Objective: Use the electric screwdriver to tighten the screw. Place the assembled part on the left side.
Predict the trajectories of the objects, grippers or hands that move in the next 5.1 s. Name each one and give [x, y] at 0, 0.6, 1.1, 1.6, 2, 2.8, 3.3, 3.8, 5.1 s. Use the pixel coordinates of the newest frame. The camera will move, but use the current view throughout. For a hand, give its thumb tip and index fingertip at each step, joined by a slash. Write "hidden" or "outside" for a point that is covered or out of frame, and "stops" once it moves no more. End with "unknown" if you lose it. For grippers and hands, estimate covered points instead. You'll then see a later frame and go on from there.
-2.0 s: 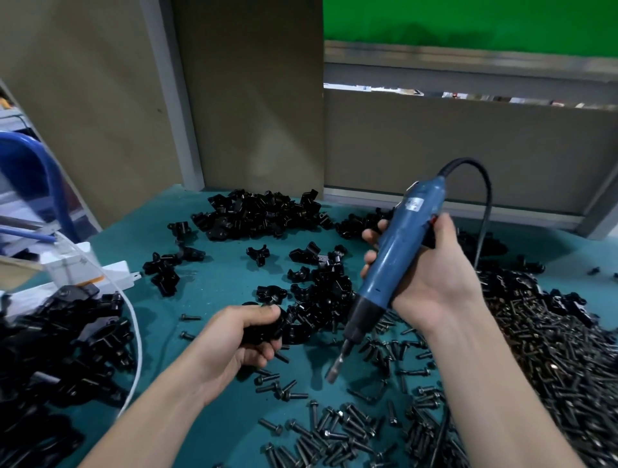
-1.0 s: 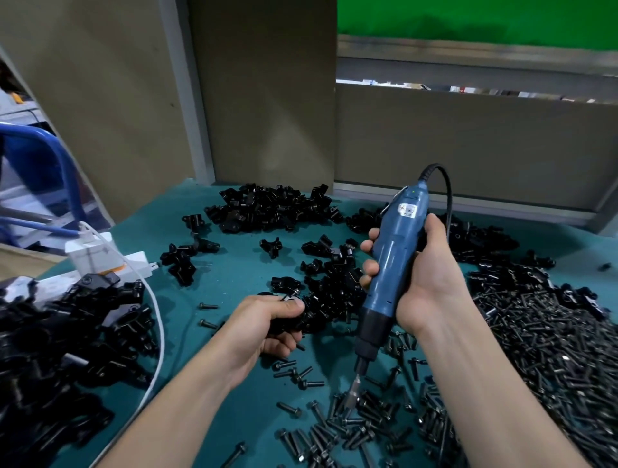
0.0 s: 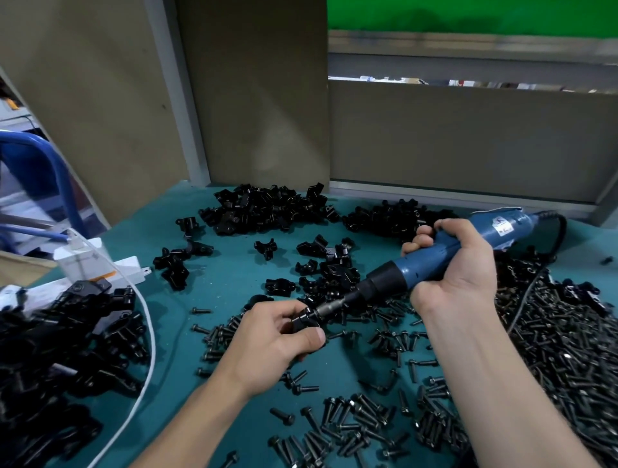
blue electric screwdriver: [439, 259] [428, 265] [433, 261] [441, 248] [420, 253] [389, 261] [397, 259] [417, 267] [390, 281]
black plastic clamp part: [305, 321] [296, 321] [296, 321] [292, 321] [282, 310] [263, 294] [251, 285] [257, 293] [242, 290]
left hand: [326, 335]/[313, 337] [318, 332]/[291, 338] [319, 336]/[300, 335] [294, 334]/[302, 297] [245, 322]/[283, 287] [282, 299]/[276, 273] [275, 281]/[267, 273] [251, 275]/[270, 284] [250, 275]/[257, 280]
right hand: [429, 222]/[436, 226] [424, 232]/[432, 239] [426, 229]/[434, 234] [421, 221]/[429, 224] [422, 204]/[409, 226] [421, 210]/[373, 222] [436, 211]/[385, 223] [421, 237]/[429, 243] [375, 314]/[370, 317]

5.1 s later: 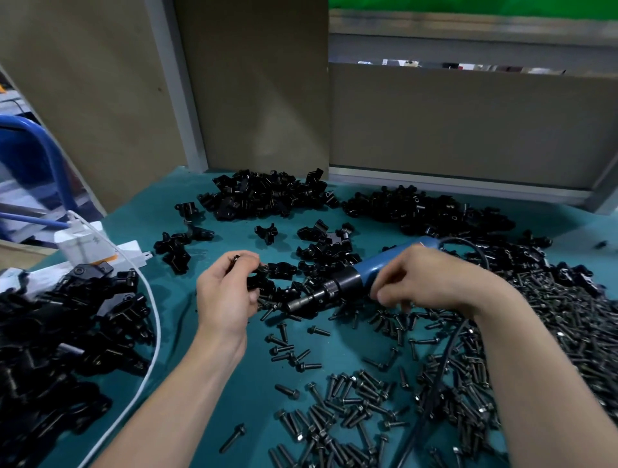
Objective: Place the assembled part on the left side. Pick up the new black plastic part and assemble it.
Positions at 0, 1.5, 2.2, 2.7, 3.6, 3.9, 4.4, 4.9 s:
black plastic clamp part: [245, 272] [286, 274] [289, 274] [286, 277] [285, 275] [289, 278] stops
dark metal screw: hidden [310, 253] [302, 268] hidden hidden hidden hidden [299, 267]
left hand: [253, 258]/[261, 262] [307, 280]/[307, 261] [304, 274]/[317, 256] [300, 278]/[316, 260] [299, 278]/[308, 259] [304, 281]/[311, 271] [297, 279]/[314, 268] [290, 264]/[312, 265]
right hand: [376, 296]/[372, 299] [319, 255]/[316, 248] [302, 270]/[305, 267] [301, 255]/[312, 286] [302, 264]/[309, 292] [306, 269]/[309, 286] [301, 275]/[304, 280] [305, 268]/[305, 275]

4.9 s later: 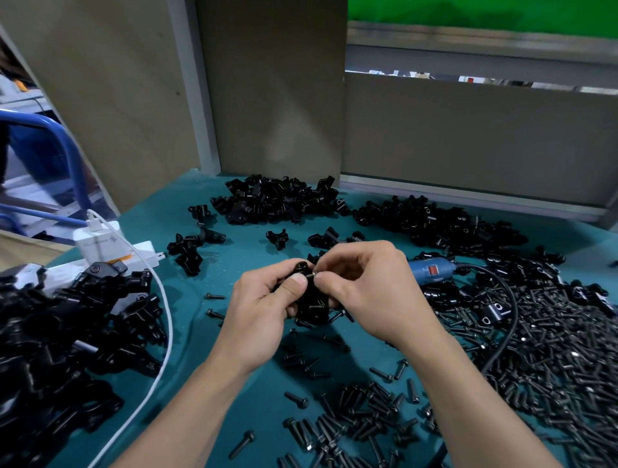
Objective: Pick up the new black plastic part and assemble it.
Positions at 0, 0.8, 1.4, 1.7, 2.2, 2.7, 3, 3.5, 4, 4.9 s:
black plastic clamp part: [305, 288] [298, 289] [296, 313] [307, 317] [277, 289] [252, 291] [267, 287] [325, 342] [324, 333] [321, 330]
dark metal screw: [313, 275] hidden hidden [327, 296] hidden hidden hidden hidden hidden hidden
left hand: [304, 272]/[326, 273] [307, 280]/[320, 289] [301, 297]/[320, 306] [314, 302]/[334, 301] [280, 271]/[306, 275] [243, 272]/[270, 273] [267, 279]/[284, 269] [337, 343]/[346, 329] [340, 342]/[351, 329] [331, 341]/[349, 320]
right hand: [319, 276]/[318, 283] [312, 278]/[315, 296] [322, 296]/[309, 291] [335, 305]/[333, 301] [405, 323]/[391, 313] [450, 319]/[430, 322] [456, 330]/[434, 325] [444, 307]/[429, 311] [343, 336]/[346, 326] [340, 308]/[343, 344]

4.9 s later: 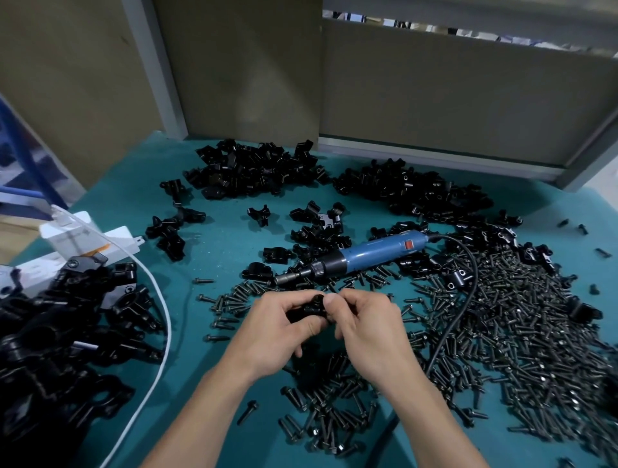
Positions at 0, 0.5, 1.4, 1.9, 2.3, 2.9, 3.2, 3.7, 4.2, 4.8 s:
black plastic clamp part: [309, 311] [310, 311] [307, 308] [307, 305] [289, 352] [251, 286] [258, 286] [279, 283] [283, 279] [284, 285]
dark metal screw: [326, 303] [324, 303] hidden hidden [305, 327] hidden hidden hidden hidden hidden
dark metal screw: hidden hidden hidden hidden hidden hidden hidden [290, 280] [300, 272] [290, 269]
left hand: [318, 318]/[334, 301] [320, 316]/[331, 305] [319, 315]/[332, 299] [314, 313]/[329, 283] [314, 335]/[319, 348] [252, 272]/[264, 277] [263, 276]/[274, 276] [297, 290]/[304, 278] [285, 272]/[303, 266] [285, 285]/[287, 249]
right hand: [327, 292]/[331, 325] [330, 298]/[330, 319] [325, 304]/[322, 317] [322, 299]/[325, 317] [321, 326]/[325, 339] [340, 288]/[322, 276] [322, 293]/[322, 295] [298, 283]/[293, 282] [307, 272]/[306, 274] [296, 273]/[301, 277]

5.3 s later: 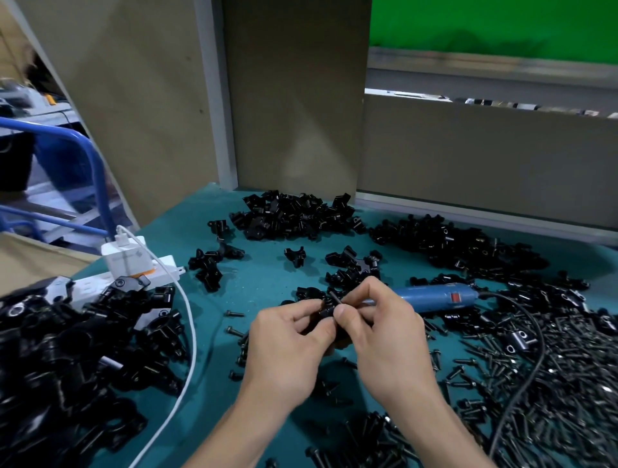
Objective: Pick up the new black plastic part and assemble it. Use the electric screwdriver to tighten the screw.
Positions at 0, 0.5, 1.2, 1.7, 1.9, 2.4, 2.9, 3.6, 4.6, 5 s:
blue electric screwdriver: [413, 299] [413, 299] [413, 299] [413, 299] [413, 299] [413, 299] [413, 299] [402, 300] [430, 284] [455, 293]
black plastic clamp part: [323, 317] [325, 314] [328, 312] [323, 316] [322, 314] [320, 312] [316, 319] [285, 300] [304, 302] [314, 317]
dark metal screw: [336, 298] [339, 290] [347, 300] [342, 306] [341, 307] [338, 308] [335, 309] hidden hidden [333, 317]
left hand: [335, 320]/[321, 300] [339, 315]/[342, 296] [341, 311]/[333, 282] [335, 314]/[333, 292] [336, 314]/[332, 292] [328, 309]/[323, 287] [330, 324]/[324, 298] [296, 296]/[283, 278] [317, 300]/[304, 282] [327, 319]/[318, 298]
right hand: [339, 303]/[344, 308] [345, 293]/[349, 303] [347, 303]/[348, 311] [345, 303]/[350, 327] [346, 297]/[350, 330] [341, 305]/[348, 322] [341, 308]/[337, 329] [407, 291]/[409, 321] [411, 249]/[414, 251] [444, 257]/[457, 269]

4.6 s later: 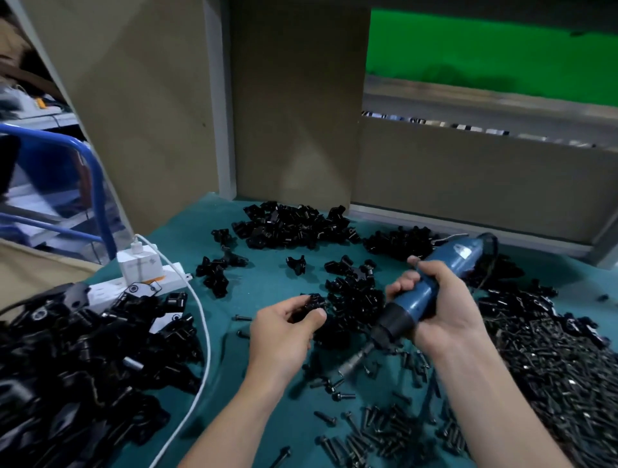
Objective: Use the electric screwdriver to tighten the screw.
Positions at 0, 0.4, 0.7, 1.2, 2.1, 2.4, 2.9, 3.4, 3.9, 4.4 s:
blue electric screwdriver: [425, 292] [443, 299] [444, 301] [447, 297] [443, 294] [441, 295] [443, 296] [440, 296] [437, 297] [435, 298]
black plastic clamp part: [309, 309] [320, 323] [325, 322] [328, 331] [323, 335] [326, 334] [325, 331] [321, 328] stops
left hand: [322, 307]/[308, 290] [332, 324]/[323, 305] [335, 329]/[323, 306] [335, 333]/[338, 327] [331, 338]/[325, 329] [334, 341]/[328, 328] [333, 338]/[327, 323] [331, 334]/[325, 322] [330, 333]/[319, 310] [331, 334]/[323, 314]
right hand: [407, 261]/[409, 263] [434, 268]/[445, 279] [434, 271]/[445, 282] [432, 268]/[445, 277] [428, 269]/[441, 274] [427, 269]/[440, 276] [430, 269]/[443, 275] [427, 267]/[440, 276] [423, 270]/[437, 280] [421, 269]/[434, 280]

